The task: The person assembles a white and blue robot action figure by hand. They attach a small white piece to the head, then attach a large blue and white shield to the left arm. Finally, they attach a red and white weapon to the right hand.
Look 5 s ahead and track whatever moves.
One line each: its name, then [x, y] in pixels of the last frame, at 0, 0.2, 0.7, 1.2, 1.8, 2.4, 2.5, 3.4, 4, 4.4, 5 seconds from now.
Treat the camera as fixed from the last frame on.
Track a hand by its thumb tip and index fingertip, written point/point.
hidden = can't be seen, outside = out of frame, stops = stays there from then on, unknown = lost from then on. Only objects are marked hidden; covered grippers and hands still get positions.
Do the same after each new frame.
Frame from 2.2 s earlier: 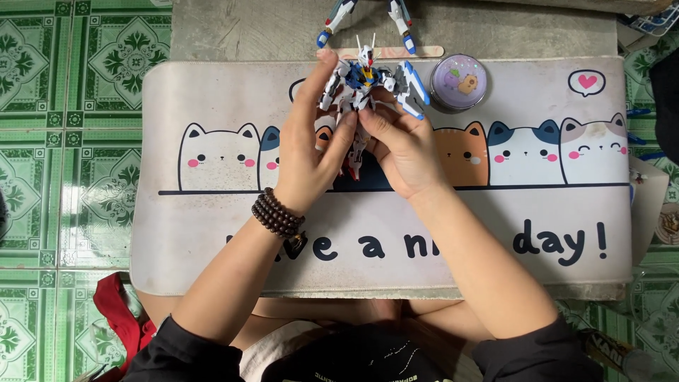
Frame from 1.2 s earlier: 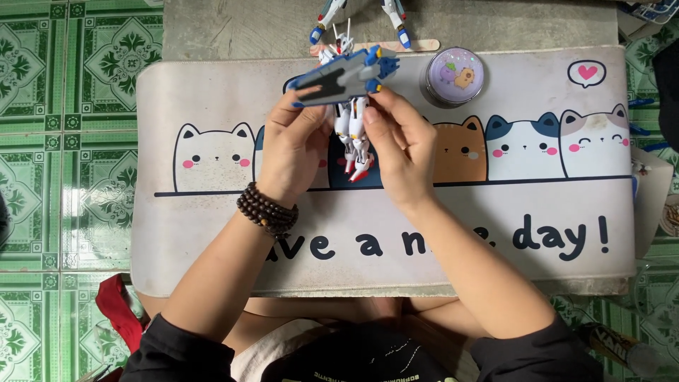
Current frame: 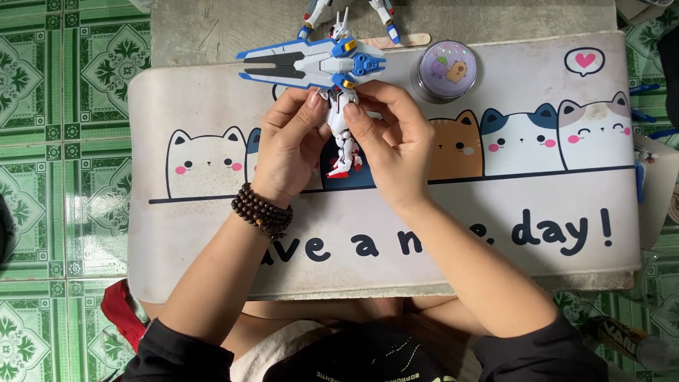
robot upper body with blue shield: [331, 64] [328, 65] [328, 68] [351, 59] [303, 103] [260, 76] [271, 83] [277, 77] stops
white and red robot legs: [342, 132] [340, 132] [343, 131] [366, 114] [357, 150] [340, 152] [343, 145] [359, 110] [350, 119] [345, 135] [342, 136]
small white armor piece: hidden hidden hidden [305, 113] hidden hidden hidden [306, 120] [294, 101] hidden hidden
left hand: [312, 94]/[322, 91] [312, 95]/[322, 92] [311, 99]/[322, 93] [291, 90]/[309, 89] [336, 116]/[313, 67] [293, 76]/[255, 44] [303, 83]/[265, 74] [306, 122]/[301, 116] [300, 106]/[302, 98] [314, 116]/[323, 116] [314, 118]/[310, 91]
right hand: [345, 109]/[353, 83] [343, 110]/[351, 84] [347, 111]/[351, 81] [384, 87]/[371, 63] [338, 142]/[340, 97] [315, 147]/[313, 114] [319, 142]/[314, 103] [347, 110]/[345, 56] [333, 120]/[333, 71] [328, 132]/[319, 89] [332, 127]/[319, 93]

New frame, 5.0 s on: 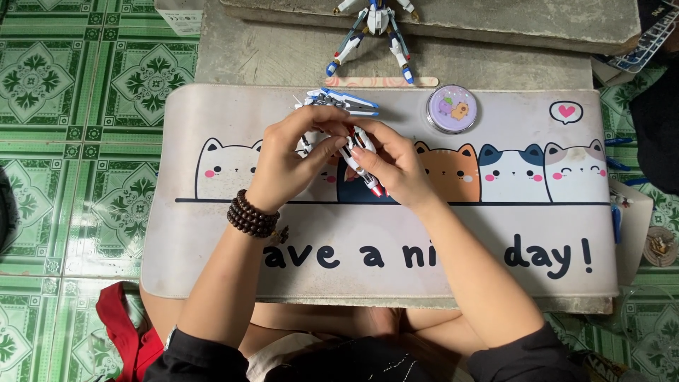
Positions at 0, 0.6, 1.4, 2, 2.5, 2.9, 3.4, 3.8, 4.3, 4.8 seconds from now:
white and red robot legs: [364, 159] [372, 152] [375, 158] [372, 158] [377, 160] [376, 160] [378, 160] [377, 166] [377, 163] [378, 156]
left hand: [348, 139]/[350, 117] [349, 143]/[353, 145] [352, 149]/[352, 158] [353, 153]/[355, 160] [352, 160]/[355, 169] [350, 158]/[355, 169] [355, 162]/[356, 165] [354, 170]/[352, 167] [356, 171]/[354, 165] [359, 159]/[359, 159]
right hand: [357, 151]/[348, 123] [355, 151]/[360, 121] [354, 157]/[362, 131] [355, 160]/[364, 132] [356, 163]/[375, 125] [356, 164]/[373, 129] [356, 165]/[378, 129] [355, 172]/[377, 134] [354, 169]/[374, 134] [356, 163]/[373, 123]

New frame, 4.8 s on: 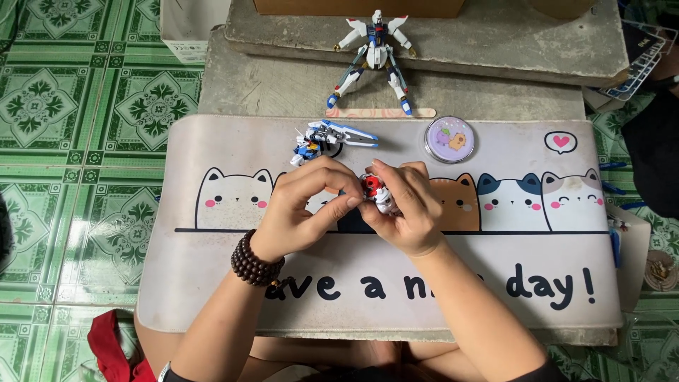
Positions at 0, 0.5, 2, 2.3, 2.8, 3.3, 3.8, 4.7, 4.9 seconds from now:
left hand: [359, 196]/[359, 195] [360, 198]/[361, 204] [354, 191]/[361, 203] [353, 192]/[361, 203] [356, 191]/[356, 200] [354, 192]/[357, 198] [356, 187]/[360, 192] [320, 156]/[334, 148] [314, 170]/[326, 165]
right hand: [356, 198]/[372, 161] [359, 195]/[373, 162] [356, 197]/[379, 166] [356, 198]/[375, 165] [356, 200]/[371, 165] [355, 199]/[367, 163] [359, 196]/[364, 166] [392, 165]/[364, 146] [399, 154]/[367, 149]

